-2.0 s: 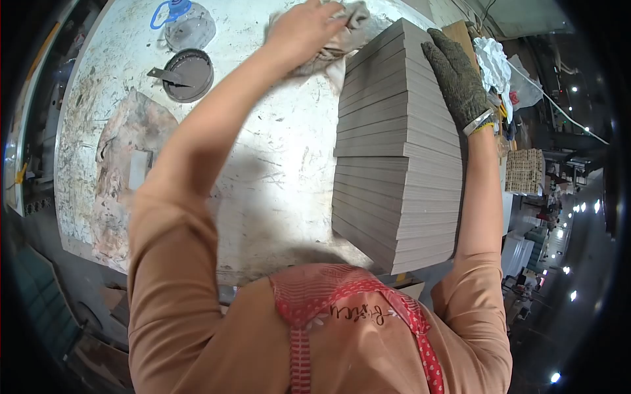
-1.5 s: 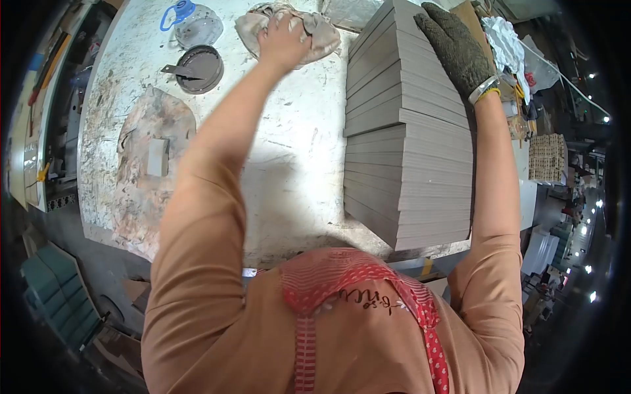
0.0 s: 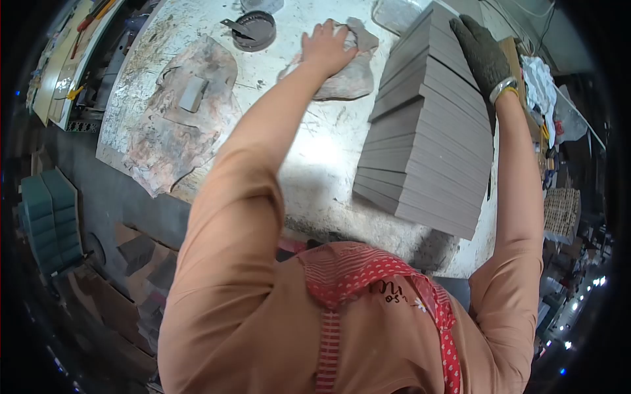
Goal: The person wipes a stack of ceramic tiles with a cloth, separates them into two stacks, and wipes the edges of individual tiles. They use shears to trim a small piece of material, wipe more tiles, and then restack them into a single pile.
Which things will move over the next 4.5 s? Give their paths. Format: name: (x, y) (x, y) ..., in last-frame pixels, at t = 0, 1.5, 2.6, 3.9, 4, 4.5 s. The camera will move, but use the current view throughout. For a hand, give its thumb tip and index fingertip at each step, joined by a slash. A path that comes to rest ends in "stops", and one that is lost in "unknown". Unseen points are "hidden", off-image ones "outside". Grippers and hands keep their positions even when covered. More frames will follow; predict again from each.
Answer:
stained wiping cloth: (340, 67) (265, 199) (293, 122) stops
stack of grey tiles: (429, 69) (429, 69) (429, 69) (435, 43) (436, 41) (430, 46)
left hand: (351, 47)/(342, 24) (247, 181)/(258, 162) (418, 117)/(436, 100) (415, 14)/(421, 33) (402, 13)/(404, 28) (386, 95)/(396, 96)
right hand: (463, 38)/(451, 17) (458, 37)/(452, 20) (460, 31)/(474, 28) (483, 32)/(488, 37) (495, 45)/(496, 43) (439, 146)/(434, 131)

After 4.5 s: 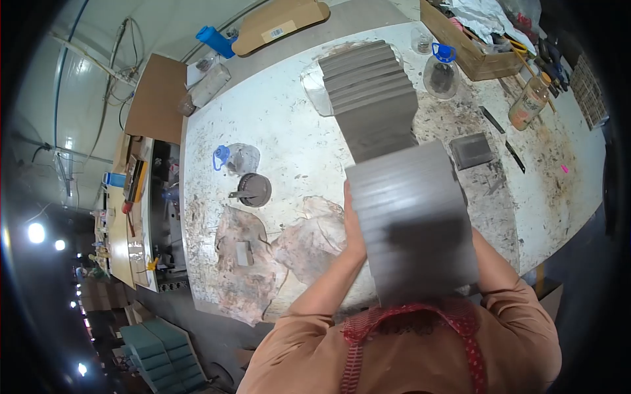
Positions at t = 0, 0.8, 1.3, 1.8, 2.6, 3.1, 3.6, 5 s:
stack of grey tiles: (412, 222) (404, 202) (397, 215) (403, 211) (404, 219) (402, 217) stops
left hand: (358, 187)/(369, 176) (346, 228)/(348, 208) (374, 237)/(377, 227) (366, 200)/(377, 196) (349, 219)/(351, 203) (343, 142)/(362, 140) (339, 118)/(363, 124) (321, 94)/(345, 97)
right hand: (426, 191)/(419, 176) (464, 196)/(453, 182) (438, 231)/(430, 214) (431, 188)/(428, 170) (451, 197)/(447, 182) (423, 140)/(429, 119) (409, 95)/(407, 76) (404, 57)/(397, 45)

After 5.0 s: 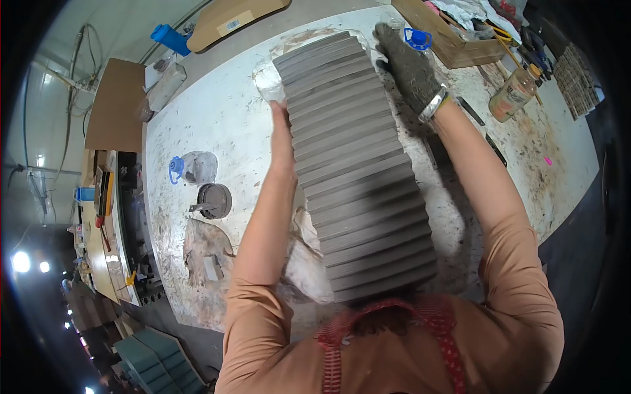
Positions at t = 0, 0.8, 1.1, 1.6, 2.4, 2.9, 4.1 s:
stack of grey tiles: (370, 227) (374, 233) (375, 243) (385, 252) (383, 253) (383, 230) (383, 230)
small grey sponge block: (212, 267) (212, 267) (212, 267) (212, 267) (212, 267) (212, 267) (188, 279)
left hand: (273, 95)/(302, 94) (293, 164)/(328, 157) (298, 251)/(321, 231) (329, 268)/(341, 244) (376, 299)/(344, 277) (296, 318)/(289, 306) (184, 293)/(188, 286)
right hand: (372, 45)/(364, 32) (400, 155)/(392, 120) (463, 193)/(430, 176) (436, 240)/(415, 224) (405, 293)/(418, 250) (428, 315)/(436, 279) (239, 337)/(234, 324)

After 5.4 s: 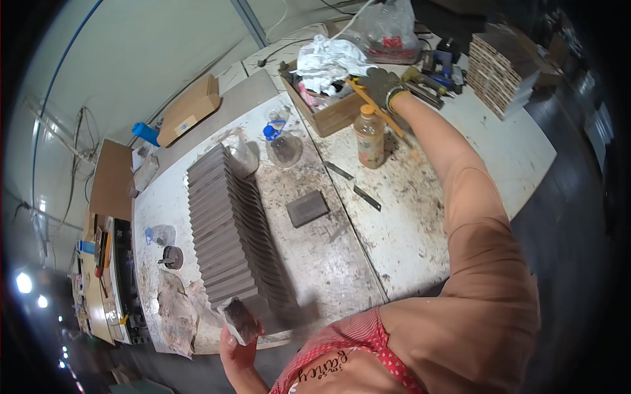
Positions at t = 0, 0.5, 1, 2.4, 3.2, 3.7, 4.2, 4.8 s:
small grey sponge block: (240, 320) (253, 297) (279, 293) (349, 219) (347, 297) (324, 325) (364, 308) (400, 325)
shears with yellow and orange handles: (359, 83) (360, 55) (471, 114) (403, 268) (381, 284) (344, 322) (395, 330) (416, 340)
left hand: (230, 339)/(235, 302) (243, 311)/(252, 283) (278, 311)/(287, 275) (357, 221)/(345, 209) (344, 307)/(329, 303) (311, 332)/(327, 313) (352, 321)/(370, 302) (394, 334)/(406, 320)
right hand: (370, 92)/(362, 80) (367, 44)/(367, 41) (519, 72)/(509, 73) (416, 280)/(422, 256) (357, 310)/(363, 294) (332, 336)/(343, 324) (384, 344)/(410, 329) (402, 353)/(427, 339)

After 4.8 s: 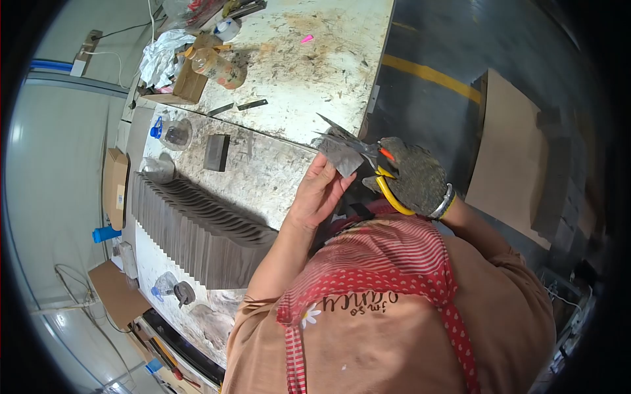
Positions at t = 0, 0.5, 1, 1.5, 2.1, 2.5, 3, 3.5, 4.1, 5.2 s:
small grey sponge block: (340, 155) (368, 153) (355, 150) (361, 155) (357, 135) (343, 130) (333, 131) (336, 135) (344, 130) (286, 176)
shears with yellow and orange handles: (371, 154) (399, 163) (408, 146) (405, 144) (434, 118) (418, 100) (375, 125) (371, 129) (385, 121) (387, 137)
left hand: (331, 162)/(337, 144) (358, 160)/(368, 142) (336, 142)/(362, 141) (343, 143)/(366, 142) (352, 133)/(354, 126) (328, 135)/(342, 122) (336, 134)/(324, 131) (339, 137)/(324, 132) (340, 133)/(337, 123) (274, 182)/(288, 165)
right hand: (372, 179)/(382, 144) (396, 182)/(411, 160) (416, 171)/(427, 129) (413, 169)/(423, 134) (434, 138)/(445, 121) (420, 124)/(432, 92) (388, 149)/(393, 102) (385, 152)/(389, 110) (393, 147)/(400, 122) (403, 131)/(389, 160)

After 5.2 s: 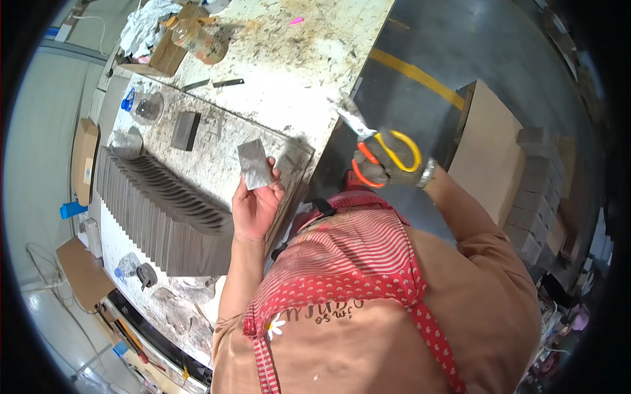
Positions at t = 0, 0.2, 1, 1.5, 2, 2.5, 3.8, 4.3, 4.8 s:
small grey sponge block: (254, 164) (250, 171) (200, 208) (183, 207) (145, 188) (142, 280) (136, 282) (132, 280) (137, 286)
shears with yellow and orange handles: (367, 135) (365, 139) outside hidden hidden hidden hidden hidden hidden
left hand: (241, 169)/(257, 152) (235, 181)/(255, 162) (180, 222)/(201, 191) (174, 217)/(184, 197) (137, 209)/(124, 189) (138, 302)/(128, 288) (142, 285)/(146, 284) (140, 294)/(144, 295) (140, 295)/(143, 296)
right hand: (384, 131)/(365, 159) (386, 135)/(366, 161) outside (171, 5)/(165, 1) (132, 151)/(152, 165) (136, 280)/(146, 279) (134, 285)/(140, 279) (135, 282)/(128, 275) (129, 283)/(140, 285)

